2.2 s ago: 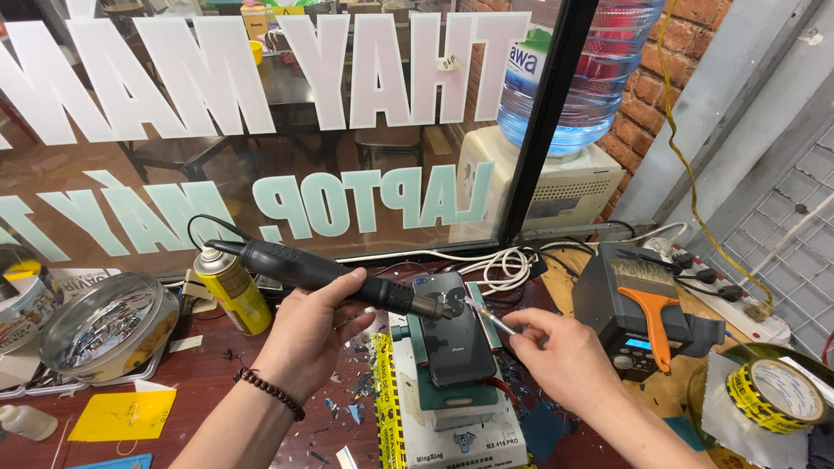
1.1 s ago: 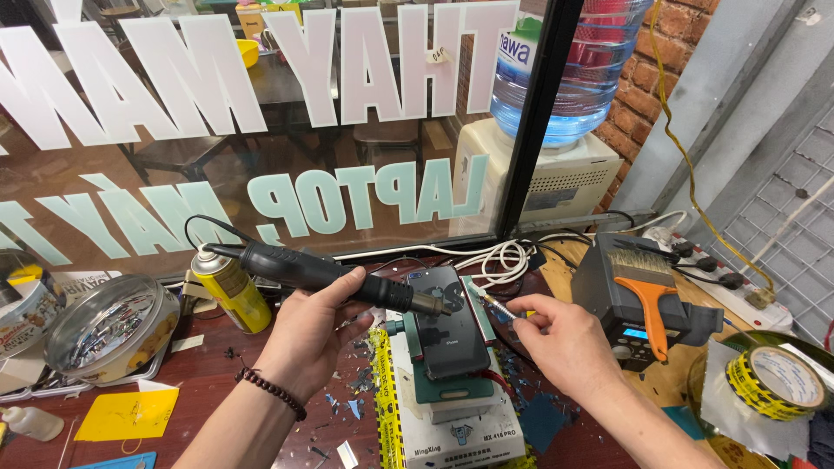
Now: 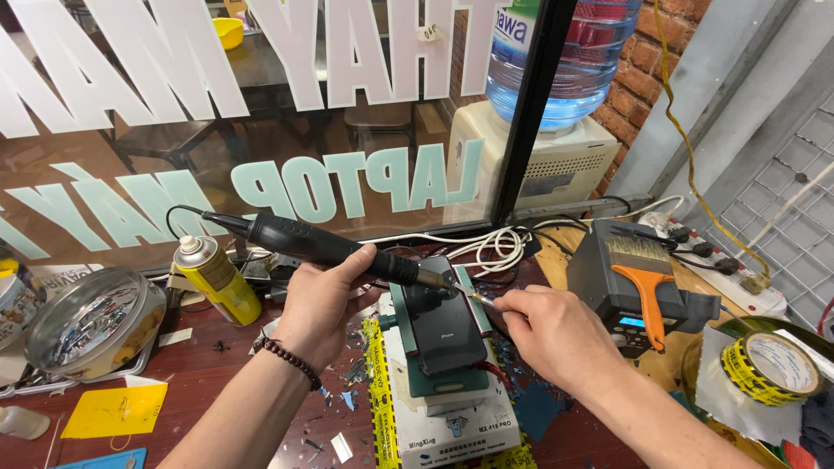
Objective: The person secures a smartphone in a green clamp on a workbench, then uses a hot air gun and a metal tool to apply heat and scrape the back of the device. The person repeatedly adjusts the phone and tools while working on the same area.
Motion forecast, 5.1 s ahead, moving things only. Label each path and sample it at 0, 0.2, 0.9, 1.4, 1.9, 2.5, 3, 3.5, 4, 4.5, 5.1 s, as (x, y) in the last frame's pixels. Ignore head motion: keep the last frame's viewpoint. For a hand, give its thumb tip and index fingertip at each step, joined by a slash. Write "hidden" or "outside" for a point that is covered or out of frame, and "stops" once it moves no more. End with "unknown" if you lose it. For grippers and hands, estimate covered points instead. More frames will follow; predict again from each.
black hot air gun: (339, 253) (344, 249) (337, 244) (320, 251) (332, 238) (321, 240) (335, 240) (336, 239) (338, 234) (318, 241) (335, 229)
slim metal scraper knife: (489, 302) (486, 306) (504, 290) (492, 307) (487, 294) (487, 295) (489, 293) (488, 295) (483, 296) (485, 295) (480, 281)
left hand: (369, 249)/(364, 253) (374, 246)/(369, 252) (367, 242)/(365, 249) (353, 245)/(351, 252) (365, 238)/(362, 241) (350, 238)/(348, 242) (367, 239)/(364, 244) (367, 238)/(365, 241) (372, 236)/(368, 239) (351, 239)/(351, 244) (371, 232)/(363, 236)
right hand: (502, 313)/(497, 305) (502, 315)/(497, 309) (513, 300)/(503, 293) (502, 314)/(498, 306) (508, 302)/(498, 294) (502, 306)/(491, 297) (505, 294)/(499, 292) (509, 305)/(498, 296) (501, 303)/(488, 297) (502, 304)/(491, 295) (507, 284)/(494, 279)

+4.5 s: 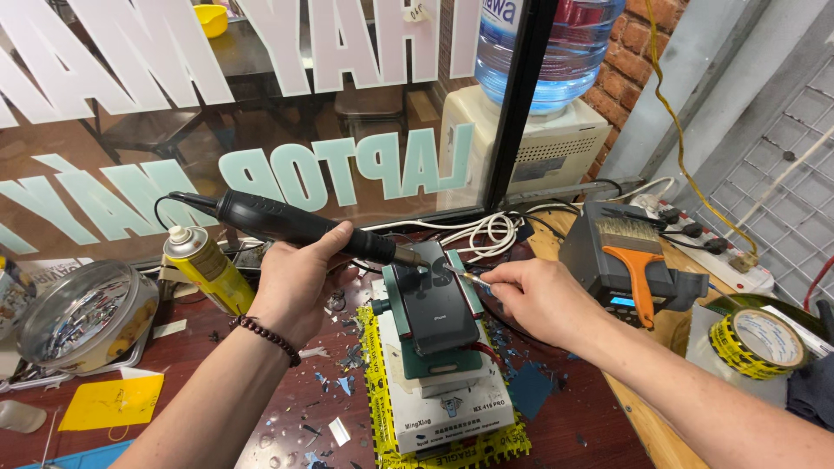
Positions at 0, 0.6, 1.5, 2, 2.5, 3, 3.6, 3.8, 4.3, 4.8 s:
black hot air gun: (310, 229) (327, 217) (325, 219) (331, 211) (293, 220) (306, 225) (323, 219) (315, 223) (308, 230) (341, 200)
slim metal scraper knife: (478, 280) (474, 266) (474, 272) (473, 272) (501, 264) (484, 271) (475, 276) (471, 276) (461, 273) (470, 269)
left hand: (344, 227)/(344, 232) (363, 220)/(356, 224) (358, 222)/(350, 225) (367, 216)/(360, 220) (321, 218)/(314, 226) (336, 221)/(330, 224) (358, 220)/(350, 220) (351, 221)/(342, 221) (343, 222)/(330, 224) (379, 208)/(362, 207)
right hand: (495, 289)/(485, 280) (500, 268)/(488, 264) (497, 273)/(481, 267) (498, 279)/(485, 270) (508, 276)/(499, 264) (500, 279)/(486, 269) (495, 281)/(481, 277) (486, 284)/(475, 276) (478, 282)/(466, 275) (492, 274)/(478, 272)

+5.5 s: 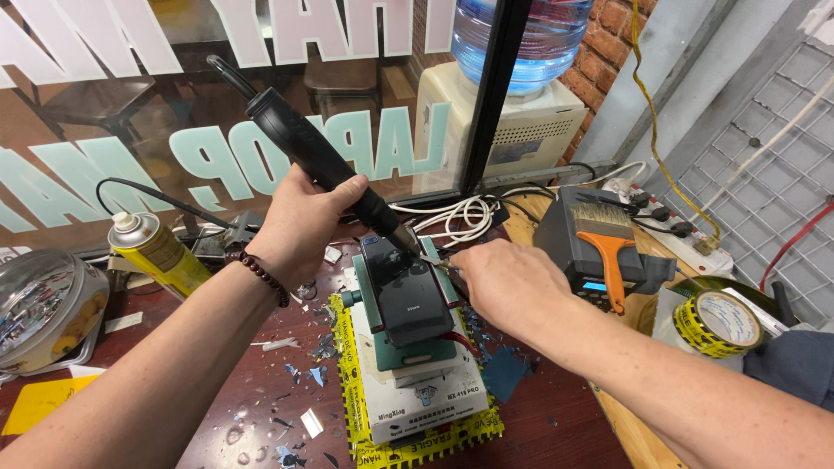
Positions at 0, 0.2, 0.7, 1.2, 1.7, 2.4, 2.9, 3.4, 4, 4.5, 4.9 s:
black hot air gun: (326, 167) (325, 168) (325, 167) (298, 164) (315, 165) (324, 165) (319, 161) (319, 166) (319, 167) (280, 159) (355, 214)
slim metal scraper knife: (446, 264) (447, 257) (447, 258) (450, 258) (451, 251) (447, 253) (443, 258) (450, 256) (446, 256) (467, 234) (451, 260)
left hand: (360, 178)/(347, 175) (359, 180)/(346, 177) (363, 181)/(349, 177) (333, 172)/(322, 170) (354, 177)/(342, 176) (359, 177)/(347, 176) (355, 174)/(347, 172) (352, 175)/(340, 175) (353, 174)/(343, 172) (309, 162)/(300, 165) (365, 217)/(368, 216)
right hand: (469, 268)/(456, 266) (476, 264)/(462, 265) (464, 264)/(453, 257) (474, 264)/(458, 258) (474, 253)/(458, 247) (468, 257)/(453, 251) (461, 261)/(451, 255) (466, 263)/(458, 258) (455, 263)/(443, 253) (467, 239)/(463, 234) (437, 250)/(429, 245)

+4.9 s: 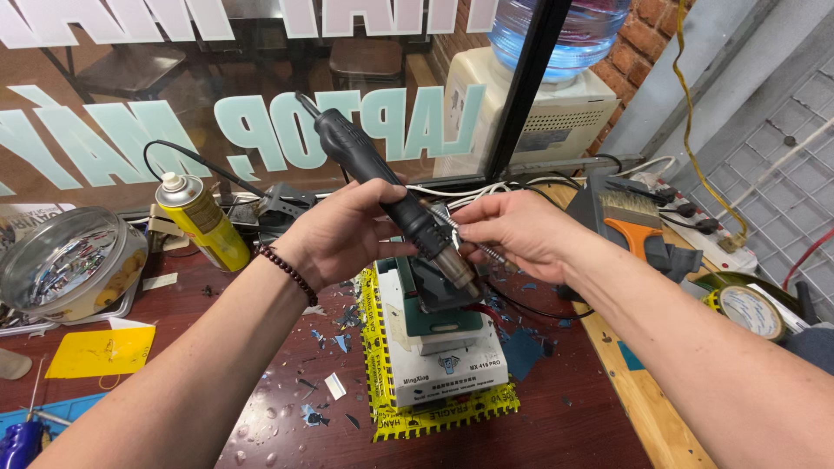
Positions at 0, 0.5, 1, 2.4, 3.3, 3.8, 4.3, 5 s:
black hot air gun: (387, 189) (392, 213) (103, 243) (329, 244) (407, 228) (437, 233) (459, 212) (437, 221)
slim metal scraper knife: (474, 241) (472, 262) (167, 288) (180, 361) (350, 270) (418, 276) (441, 260) (516, 218)
left hand: (396, 192)/(399, 191) (404, 212)/(409, 212) (114, 248)/(135, 255) (152, 369)/(160, 365) (358, 221)/(384, 223) (444, 209)/(444, 235) (457, 184)/(467, 213) (443, 198)/(448, 209)
right hand: (461, 231)/(453, 226) (548, 217)/(528, 236) (454, 267)/(456, 286) (323, 288)/(324, 253) (409, 271)/(394, 236) (474, 216)/(461, 214) (473, 200)/(458, 222) (504, 192)/(495, 195)

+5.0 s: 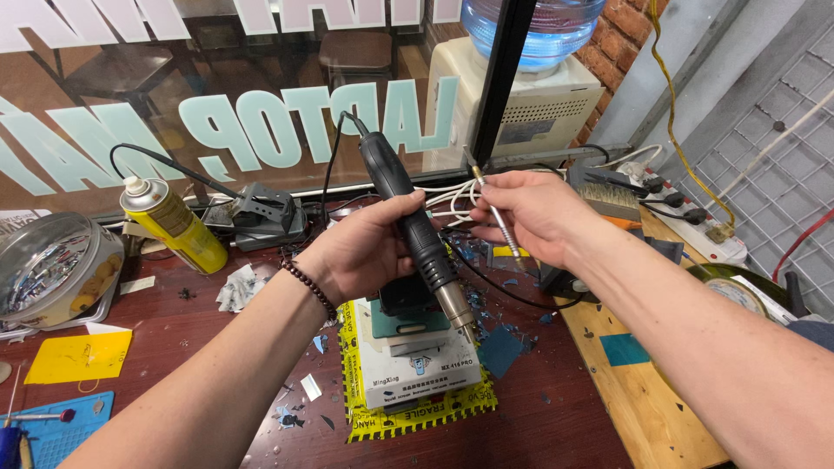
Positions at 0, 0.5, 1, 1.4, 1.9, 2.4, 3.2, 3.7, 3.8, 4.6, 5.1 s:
black hot air gun: (412, 219) (410, 228) (421, 223) (417, 224) (341, 164) (299, 134) (338, 134) (336, 132) (336, 127) (316, 134) (331, 137)
slim metal scraper knife: (496, 214) (431, 209) (432, 192) (445, 198) (502, 219) (460, 240) (463, 230) (463, 230) (465, 230) (450, 230) (459, 234)
left hand: (417, 195)/(423, 206) (417, 212)/(425, 219) (423, 203)/(435, 209) (421, 206)/(429, 213) (368, 169)/(358, 164) (342, 151)/(328, 142) (374, 145)/(361, 140) (375, 147)/(365, 141) (373, 144)/(363, 141) (352, 150)/(351, 151) (364, 150)/(363, 153)
right hand: (483, 187)/(475, 190) (432, 201)/(424, 200) (451, 204)/(434, 211) (444, 210)/(437, 215) (513, 226)/(508, 230) (479, 253)/(473, 240) (483, 238)/(480, 228) (483, 237)/(477, 227) (487, 235)/(481, 225) (467, 235)/(462, 229) (477, 239)/(473, 231)

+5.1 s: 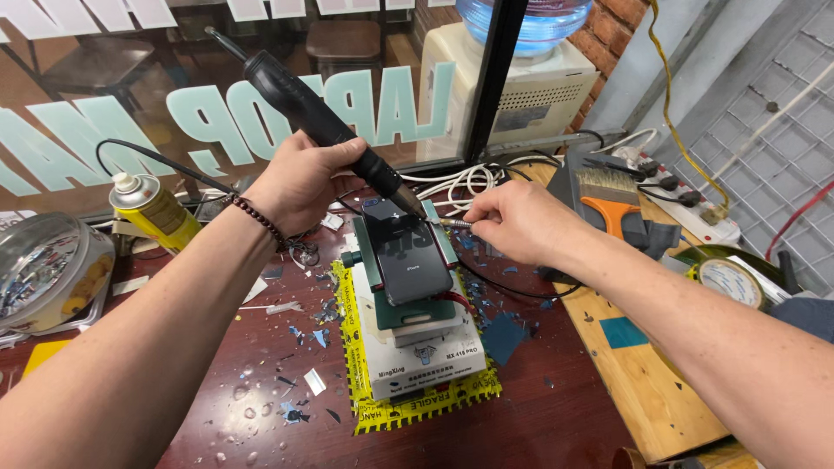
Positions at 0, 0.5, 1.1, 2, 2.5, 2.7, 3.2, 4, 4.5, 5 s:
black hot air gun: (326, 128) (322, 131) (324, 125) (331, 118) (330, 124) (325, 125) (331, 115) (336, 111) (332, 111) (325, 118)
right hand: (476, 228)/(472, 221) (487, 232)/(483, 225) (488, 226)/(483, 220) (481, 237)/(478, 232) (483, 242)/(476, 240) (483, 238)/(481, 231) (487, 224)/(479, 218) (478, 225)/(471, 220) (476, 225)/(469, 219) (481, 233)/(478, 229)

